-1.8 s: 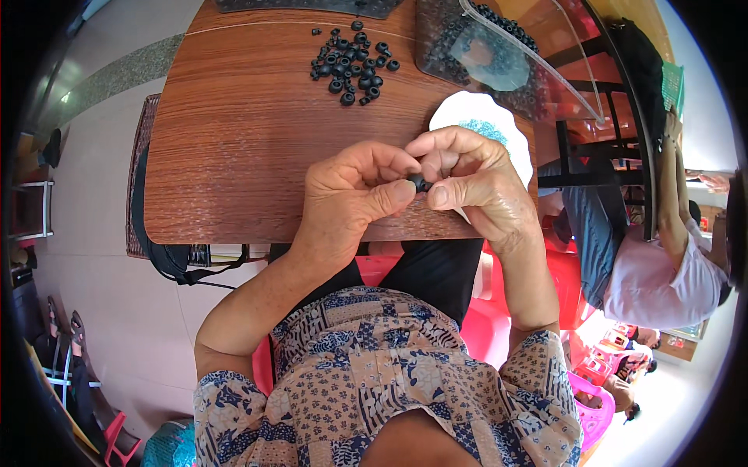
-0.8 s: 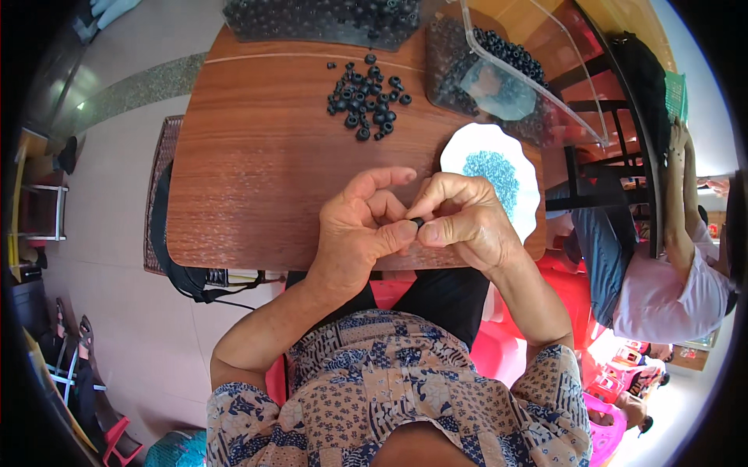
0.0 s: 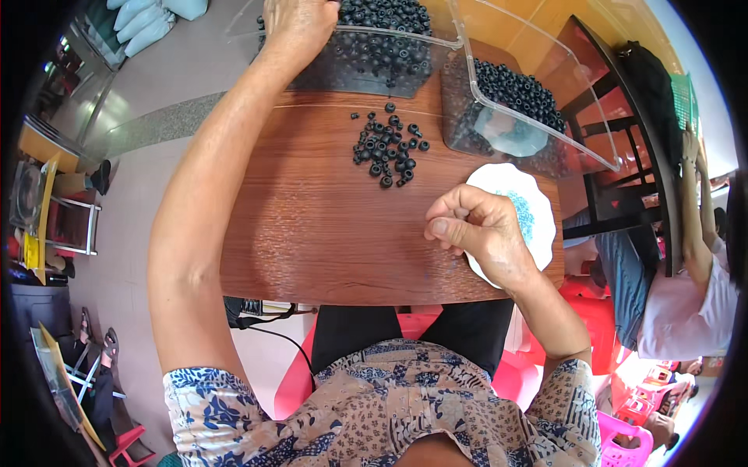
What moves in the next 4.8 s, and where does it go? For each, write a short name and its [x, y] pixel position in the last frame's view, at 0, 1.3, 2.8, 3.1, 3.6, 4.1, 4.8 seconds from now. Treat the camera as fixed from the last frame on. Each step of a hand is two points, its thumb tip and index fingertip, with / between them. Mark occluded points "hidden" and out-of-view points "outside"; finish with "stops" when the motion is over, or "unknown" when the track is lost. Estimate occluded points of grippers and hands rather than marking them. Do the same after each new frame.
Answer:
black round cord-lock body: hidden [439, 199] [426, 248] [426, 251] [429, 252] [484, 244] [487, 236]
left hand: [341, 10]/outside [442, 196]/[437, 166] [421, 246]/[428, 243] [422, 250]/[429, 243] [425, 252]/[432, 246] [484, 252]/[480, 237] [493, 241]/[490, 233]
right hand: [436, 225]/[436, 222] [464, 222]/[469, 195] [503, 247]/[502, 237] [501, 248]/[498, 235] [493, 243]/[496, 237] [491, 260]/[502, 252] [494, 270]/[498, 261]

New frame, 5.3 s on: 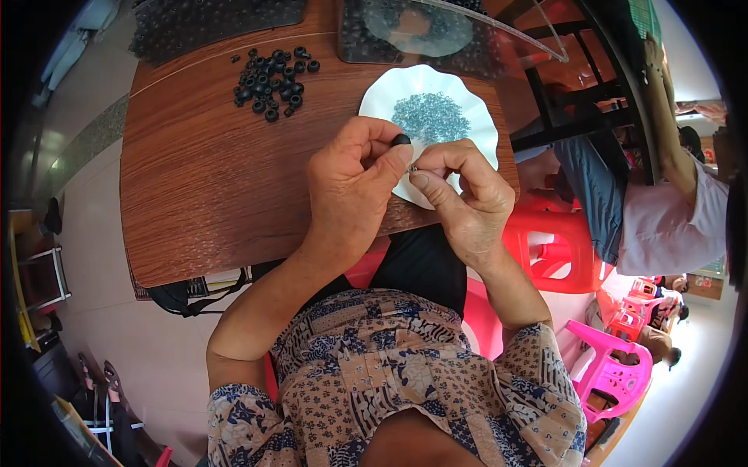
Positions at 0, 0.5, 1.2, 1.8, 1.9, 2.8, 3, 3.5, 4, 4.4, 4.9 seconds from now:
black round cord-lock body: [401, 141] [408, 140] [413, 142] hidden hidden hidden hidden hidden hidden [369, 182] [364, 178]
small metal spring: [413, 168] [416, 167] [420, 158] [425, 150] [425, 150] [419, 166] [410, 154] [375, 172] [391, 193] [401, 179] [378, 179]
left hand: [410, 150]/[403, 140] [412, 150]/[405, 136] [414, 149]/[408, 138] [419, 157]/[425, 145] [421, 159]/[425, 145] [412, 169]/[411, 169] [403, 159]/[403, 159] [368, 174]/[367, 169] [376, 192]/[380, 188] [362, 167]/[378, 172] [350, 167]/[369, 166]
right hand: [416, 180]/[425, 166] [419, 175]/[426, 163] [428, 177]/[434, 167] [444, 149]/[439, 145] [444, 149]/[439, 145] [432, 173]/[438, 166] [435, 172]/[439, 165] [428, 154]/[424, 147] [400, 199]/[396, 174] [405, 194]/[404, 178] [391, 193]/[389, 178]

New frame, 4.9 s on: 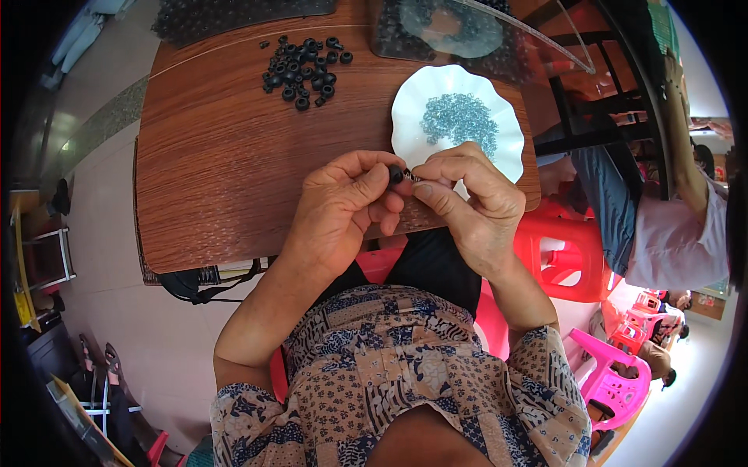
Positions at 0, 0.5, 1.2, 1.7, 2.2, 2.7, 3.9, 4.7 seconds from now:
black round cord-lock body: [395, 174] [400, 182] [310, 157] [307, 155] [330, 164] [354, 172] [366, 202] [356, 177]
small black plunger: [319, 102] [319, 102] hidden hidden [350, 160] [362, 176] hidden hidden
left hand: [383, 161]/[400, 161] [391, 178]/[398, 170] [297, 153]/[312, 148] [295, 156]/[311, 148] [319, 163]/[330, 154] [347, 174]/[356, 161] [363, 197]/[362, 155] [348, 174]/[356, 167]
right hand: [422, 190]/[422, 175] [409, 193]/[418, 178] [328, 109]/[329, 97] [333, 121]/[337, 116] [361, 156]/[356, 148] [373, 179]/[365, 162] [375, 215]/[360, 194] [354, 199]/[341, 173]

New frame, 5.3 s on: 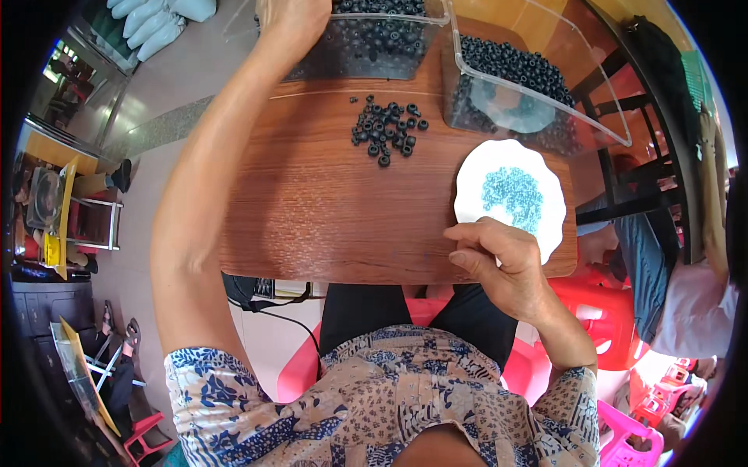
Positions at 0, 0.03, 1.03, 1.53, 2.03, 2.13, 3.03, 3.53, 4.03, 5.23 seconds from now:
black round cord-lock body: hidden hidden [365, 175] [426, 226] [435, 231] [428, 236] [417, 241] [422, 241] [422, 242] [363, 196]
small metal spring: hidden hidden hidden hidden hidden hidden hidden [440, 239] hidden [365, 196]
left hand: outside outside [367, 181]/[365, 170] [414, 217]/[428, 215] [426, 224]/[436, 216] [423, 232]/[432, 222] [415, 238]/[421, 234] [418, 240]/[425, 233] [420, 242]/[426, 235] [355, 197]/[363, 188]
right hand: [456, 254]/[451, 234] [458, 253]/[453, 234] [450, 251]/[445, 235] [442, 232]/[438, 216] [448, 237]/[446, 221] [445, 242]/[441, 225] [502, 224]/[498, 215] [454, 246]/[453, 237] [432, 246]/[435, 240] [364, 105]/[354, 100]

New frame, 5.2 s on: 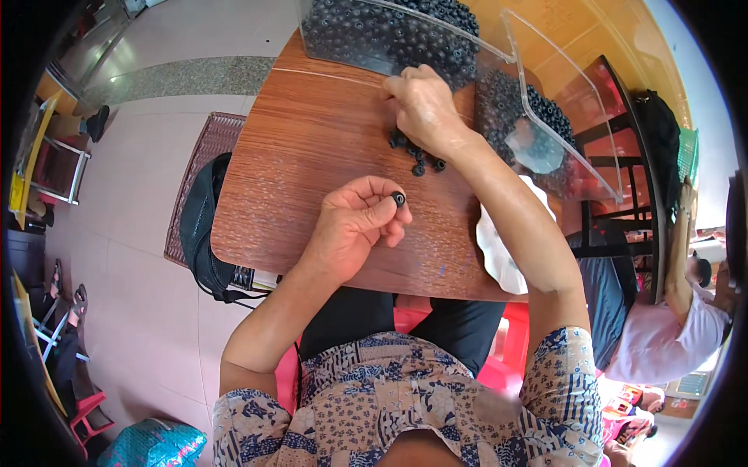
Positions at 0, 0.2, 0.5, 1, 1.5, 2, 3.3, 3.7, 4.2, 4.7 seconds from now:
black round cord-lock body: [397, 198] [397, 201] [426, 227] [447, 239] [448, 254] [475, 273] [488, 289] [486, 290] [487, 299] [467, 292]
small metal spring: [400, 198] [400, 201] [429, 227] hidden hidden hidden hidden hidden hidden hidden
small black plunger: hidden hidden [443, 218] [459, 243] [457, 258] [484, 278] [495, 292] [492, 293] hidden hidden
left hand: [391, 198]/[397, 190] [390, 199]/[396, 192] [420, 225]/[424, 217] [445, 241]/[449, 231] [447, 259]/[449, 244] [473, 277]/[477, 262] [488, 291]/[490, 279] [484, 291]/[487, 262] [488, 299]/[486, 251] [469, 292]/[468, 250]
right hand: [401, 106]/[392, 98] [414, 159]/[414, 147] [446, 225]/[448, 211] [461, 255]/[467, 238] [458, 268]/[464, 253] [487, 288]/[494, 276] [498, 301]/[504, 288] [496, 298]/[500, 282] [488, 313]/[489, 291] [467, 304]/[468, 288]

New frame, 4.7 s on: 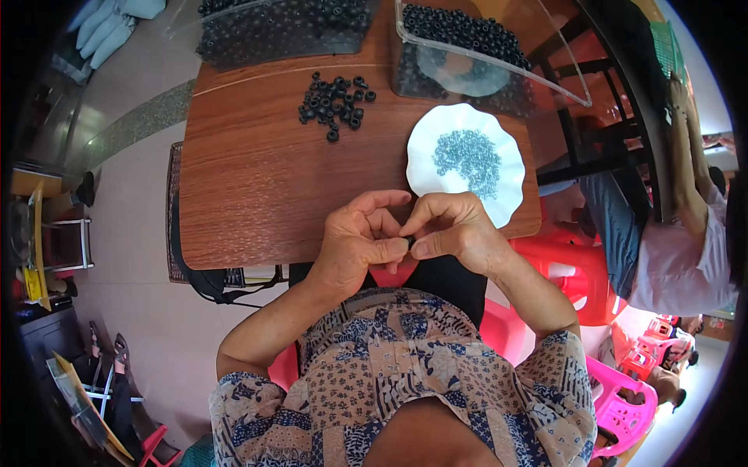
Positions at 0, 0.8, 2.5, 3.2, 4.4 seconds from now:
black round cord-lock body: [410, 243] [390, 229] hidden hidden hidden
black round cord-lock body: [333, 135] [333, 135] [374, 176] [398, 208] [390, 208]
left hand: [409, 243]/[406, 198] [384, 223]/[385, 188] [371, 175]/[373, 171] [391, 204]/[400, 204] [383, 208]/[391, 203]
right hand: [415, 256]/[410, 239] [395, 247]/[387, 223] [418, 209]/[413, 190] [446, 219]/[441, 208] [458, 174]/[452, 159]

